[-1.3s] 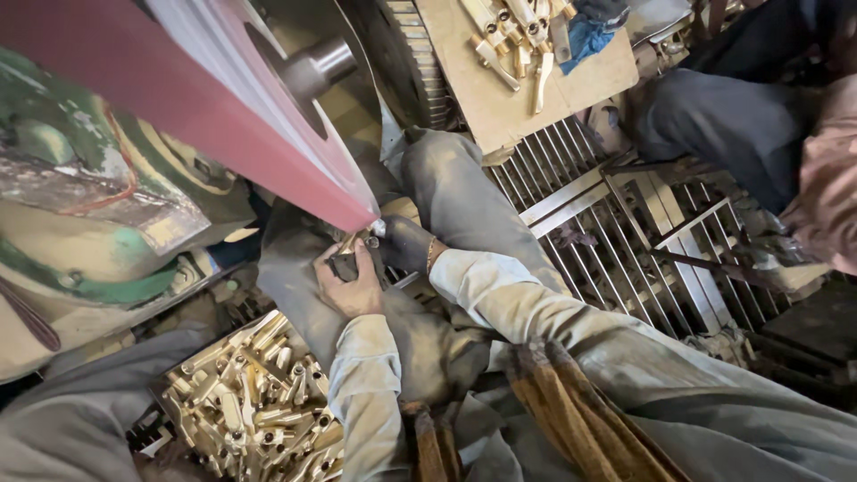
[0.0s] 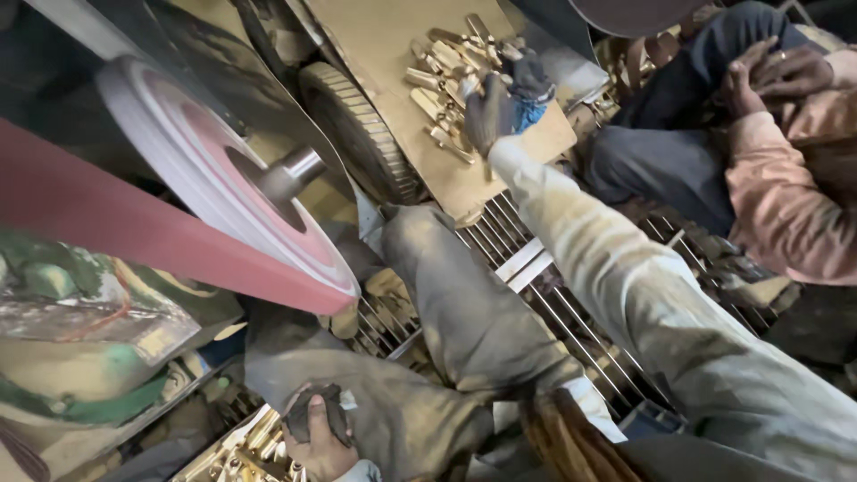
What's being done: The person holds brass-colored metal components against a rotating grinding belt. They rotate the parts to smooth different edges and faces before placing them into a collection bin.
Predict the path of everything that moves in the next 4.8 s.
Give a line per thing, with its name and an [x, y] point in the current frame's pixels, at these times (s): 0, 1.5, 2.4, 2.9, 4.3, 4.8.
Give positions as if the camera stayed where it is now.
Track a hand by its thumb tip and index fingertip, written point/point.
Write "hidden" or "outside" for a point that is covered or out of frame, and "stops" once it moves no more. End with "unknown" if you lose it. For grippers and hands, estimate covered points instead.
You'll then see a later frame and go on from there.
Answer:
brass handle piece: hidden hidden [316, 475] [411, 444] [362, 304] [362, 305]
left hand: [317, 402]/[306, 389] [319, 474]/outside outside/[299, 478] [394, 474]/[362, 440] [348, 320]/[338, 314] [345, 318]/[337, 313]
right hand: [469, 85]/[480, 79] [412, 290]/[417, 281] [401, 416]/[379, 399] [444, 454]/[418, 433] [384, 307]/[372, 295] [388, 298]/[380, 294]

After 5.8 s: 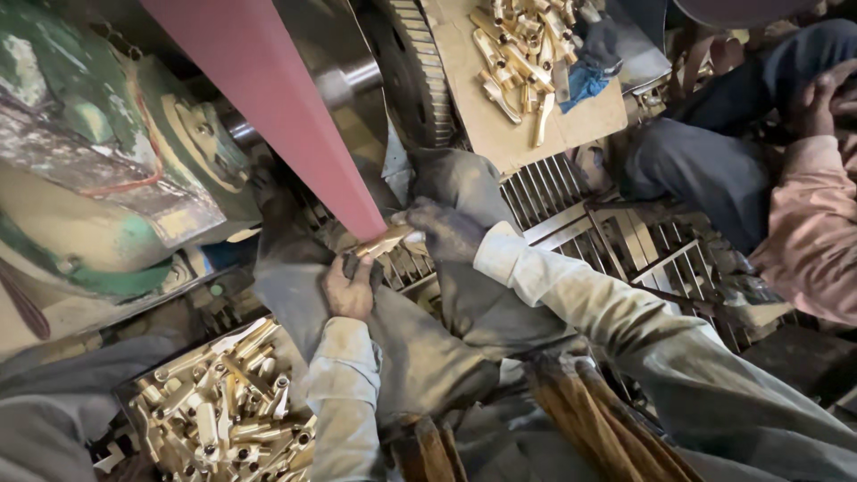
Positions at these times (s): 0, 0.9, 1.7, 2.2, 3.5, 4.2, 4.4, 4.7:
brass handle piece: [384, 242] [415, 342] [428, 348] [406, 269] [386, 231] [422, 286] [399, 250] [392, 230]
left hand: [369, 257]/[360, 248] [379, 354]/[373, 327] [404, 371]/[394, 344] [385, 290]/[379, 275] [373, 242]/[366, 239] [390, 314]/[382, 293] [379, 273]/[374, 262] [372, 247]/[375, 241]
right hand: [420, 239]/[395, 223] [450, 359]/[431, 324] [470, 330]/[452, 335] [441, 263]/[422, 250] [414, 223]/[403, 219] [461, 283]/[445, 262] [431, 233]/[416, 224] [412, 210]/[408, 212]

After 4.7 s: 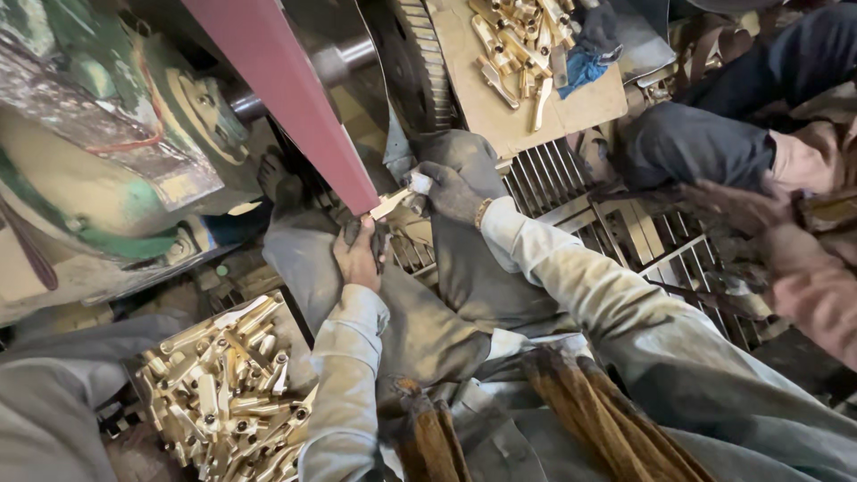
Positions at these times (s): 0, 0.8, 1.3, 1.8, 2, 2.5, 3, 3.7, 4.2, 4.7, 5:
brass handle piece: [391, 204] [395, 199] [394, 206] [418, 281] [407, 269] [367, 218] [373, 214] [366, 218] [369, 256] [422, 326] [400, 290]
left hand: [370, 219]/[374, 214] [390, 220]/[394, 214] [401, 224]/[399, 210] [371, 306]/[372, 280] [365, 296]/[363, 272] [336, 226]/[339, 222] [348, 223]/[340, 225] [358, 222]/[347, 223] [371, 275]/[350, 267] [408, 308]/[423, 294] [379, 323]/[370, 297]
right hand: [411, 185]/[407, 187] [417, 194]/[411, 179] [417, 199]/[409, 181] [466, 278]/[457, 250] [444, 279]/[434, 242] [398, 201]/[396, 193] [395, 193]/[389, 189] [381, 192]/[375, 195] [394, 237]/[380, 241] [423, 336]/[401, 313] [417, 304]/[404, 271]

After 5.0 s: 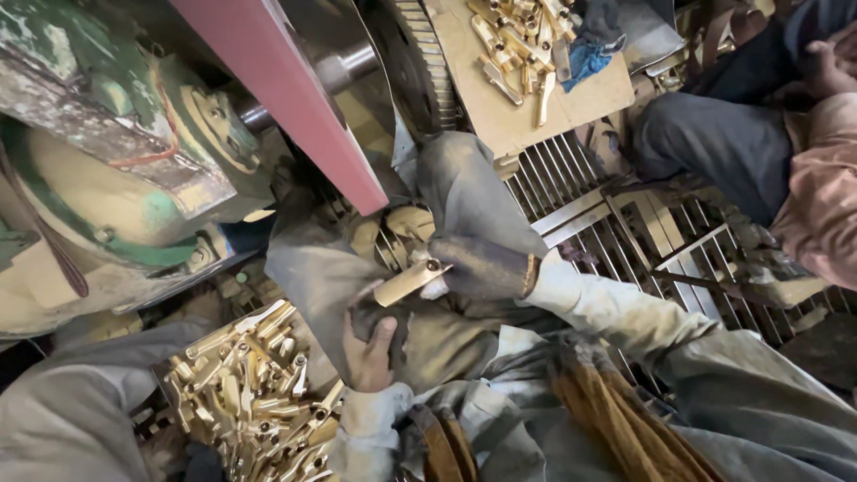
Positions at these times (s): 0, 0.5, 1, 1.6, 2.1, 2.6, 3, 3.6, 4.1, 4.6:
brass handle piece: [411, 280] [383, 218] [392, 203] [399, 200] [405, 234] [360, 240] [364, 213] [363, 215] [364, 218] [378, 220]
left hand: [393, 313]/[384, 289] [368, 238]/[361, 229] [357, 211]/[364, 215] [359, 203]/[371, 208] [378, 243]/[388, 241] [342, 261]/[331, 246] [336, 222]/[334, 218] [349, 219]/[341, 220] [363, 214]/[350, 219] [396, 220]/[371, 220]
right hand: [428, 292]/[415, 261] [416, 208]/[401, 197] [409, 198]/[404, 193] [409, 194]/[404, 180] [417, 245]/[418, 222] [393, 236]/[380, 219] [382, 214]/[376, 207] [384, 205]/[377, 204] [380, 206]/[367, 204] [389, 250]/[384, 245]

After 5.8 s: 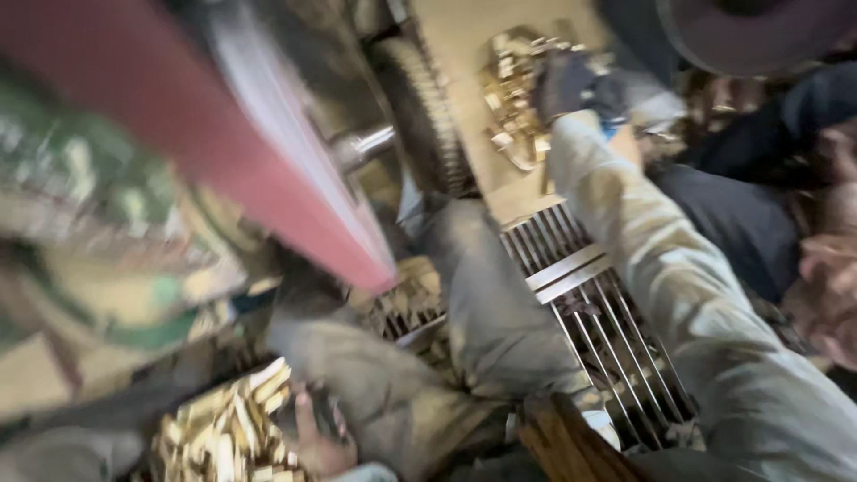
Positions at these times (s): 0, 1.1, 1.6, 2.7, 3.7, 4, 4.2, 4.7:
brass handle piece: hidden hidden hidden [399, 413] [368, 298] [371, 287] [374, 285] [379, 281]
left hand: [303, 403]/[306, 389] [313, 430]/[305, 435] [308, 453]/[302, 445] [358, 449]/[339, 421] [348, 316]/[343, 303] [351, 299]/[344, 289] [354, 296]/[345, 286] [358, 290]/[353, 286]
right hand: [548, 73]/[546, 60] [451, 279]/[449, 269] [451, 281]/[450, 270] [417, 420]/[393, 394] [395, 297]/[377, 279] [395, 281]/[380, 267] [395, 281]/[385, 267] [404, 278]/[394, 270]

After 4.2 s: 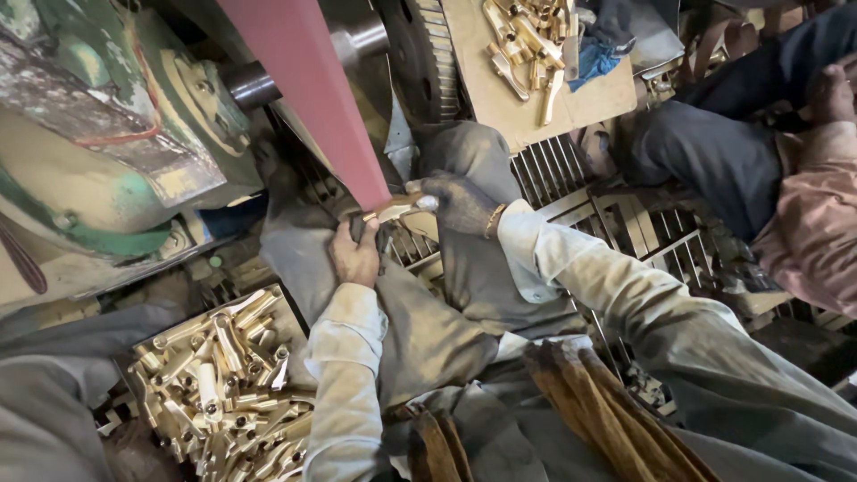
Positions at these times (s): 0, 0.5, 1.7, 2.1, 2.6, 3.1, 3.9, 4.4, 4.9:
brass handle piece: [395, 209] [398, 208] [384, 207] [392, 218] [421, 317] [437, 362] [437, 290] [398, 207] [393, 198]
left hand: [373, 220]/[362, 211] [375, 215]/[368, 213] [366, 219]/[361, 215] [373, 222]/[365, 216] [380, 327]/[375, 304] [405, 391]/[391, 356] [391, 300]/[393, 293] [383, 228]/[377, 216] [377, 213]/[371, 204]
right hand: [419, 204]/[409, 189] [424, 207]/[413, 198] [409, 207]/[403, 195] [418, 208]/[409, 194] [461, 327]/[451, 294] [474, 357]/[483, 337] [459, 302]/[449, 262] [426, 199]/[412, 185] [417, 185]/[408, 175]

